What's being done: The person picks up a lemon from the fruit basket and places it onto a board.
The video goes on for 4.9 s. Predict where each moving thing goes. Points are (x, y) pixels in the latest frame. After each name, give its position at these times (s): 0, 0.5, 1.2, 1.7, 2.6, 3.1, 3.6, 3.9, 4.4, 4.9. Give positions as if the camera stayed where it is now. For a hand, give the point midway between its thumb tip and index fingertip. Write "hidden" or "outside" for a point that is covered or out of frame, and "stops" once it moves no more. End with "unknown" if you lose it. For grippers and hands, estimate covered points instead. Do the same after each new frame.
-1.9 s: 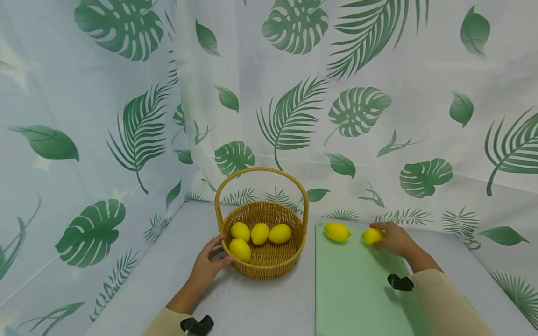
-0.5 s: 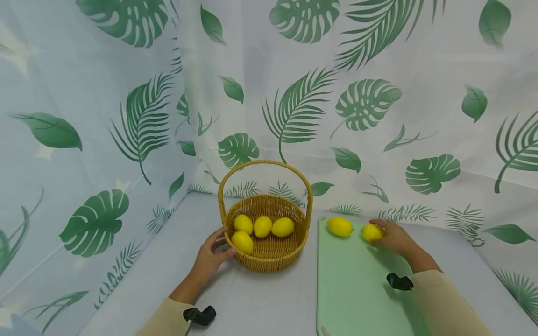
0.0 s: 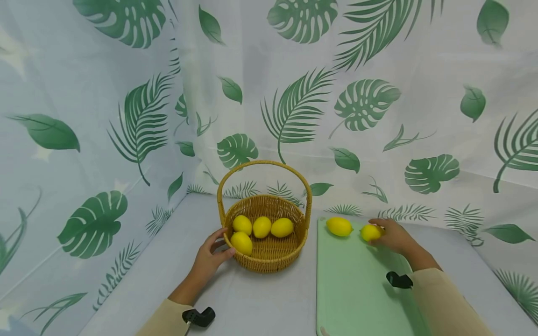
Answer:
right hand: (376, 232) (379, 230) (372, 229) (358, 229) (333, 233) (322, 235) (308, 235) (301, 237) (286, 242) (277, 240)

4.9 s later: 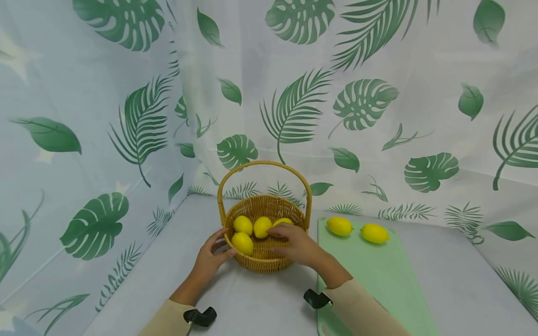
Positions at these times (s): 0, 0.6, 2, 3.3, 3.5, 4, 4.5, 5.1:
right hand: (278, 240) (272, 239) (262, 236) (252, 238) (252, 238) (252, 240) stops

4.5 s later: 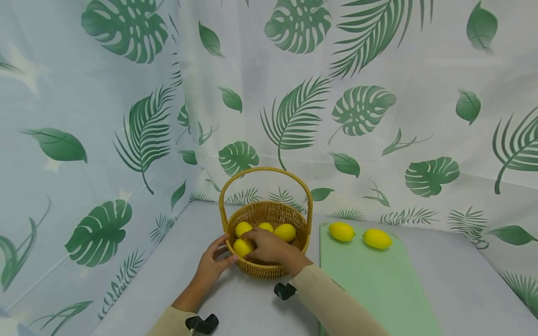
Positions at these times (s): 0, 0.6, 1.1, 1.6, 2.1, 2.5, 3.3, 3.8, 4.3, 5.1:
yellow lemon: (243, 248) (242, 248) (241, 249) (243, 249) (247, 251) (250, 252) (252, 252) (254, 253) (255, 251) (258, 249)
right hand: (252, 247) (251, 247) (250, 247) (252, 247) (257, 248) (259, 250) (263, 248) (264, 248) (265, 247) (267, 245)

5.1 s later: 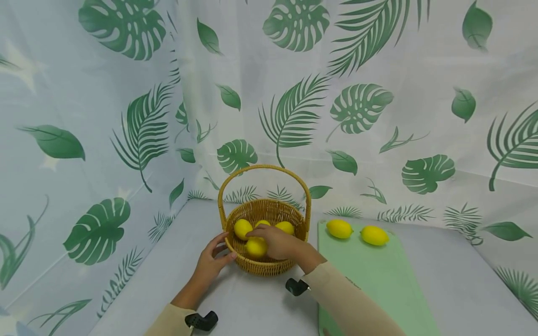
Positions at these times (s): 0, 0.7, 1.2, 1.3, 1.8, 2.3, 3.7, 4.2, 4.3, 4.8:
yellow lemon: (256, 246) (266, 245) (270, 243) (271, 244) (272, 244) (277, 245) (298, 240) (307, 239) (310, 239) (320, 242)
right hand: (266, 243) (276, 243) (281, 243) (282, 243) (280, 246) (286, 246) (305, 241) (314, 239) (316, 239) (327, 243)

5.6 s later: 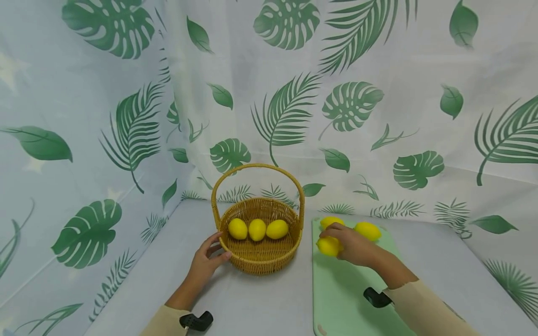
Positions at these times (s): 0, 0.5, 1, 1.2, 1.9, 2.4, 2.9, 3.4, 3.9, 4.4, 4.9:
yellow lemon: (330, 245) (334, 248) (336, 250) (337, 248) (335, 249) (335, 250) (335, 248) (334, 249) (336, 255) stops

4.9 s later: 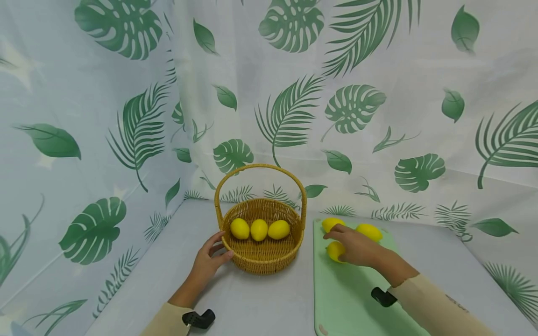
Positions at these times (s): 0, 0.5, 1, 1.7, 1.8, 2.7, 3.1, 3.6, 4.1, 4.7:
right hand: (338, 248) (326, 247) (316, 240) (303, 235) (303, 234) (290, 234) (285, 233) (282, 233) stops

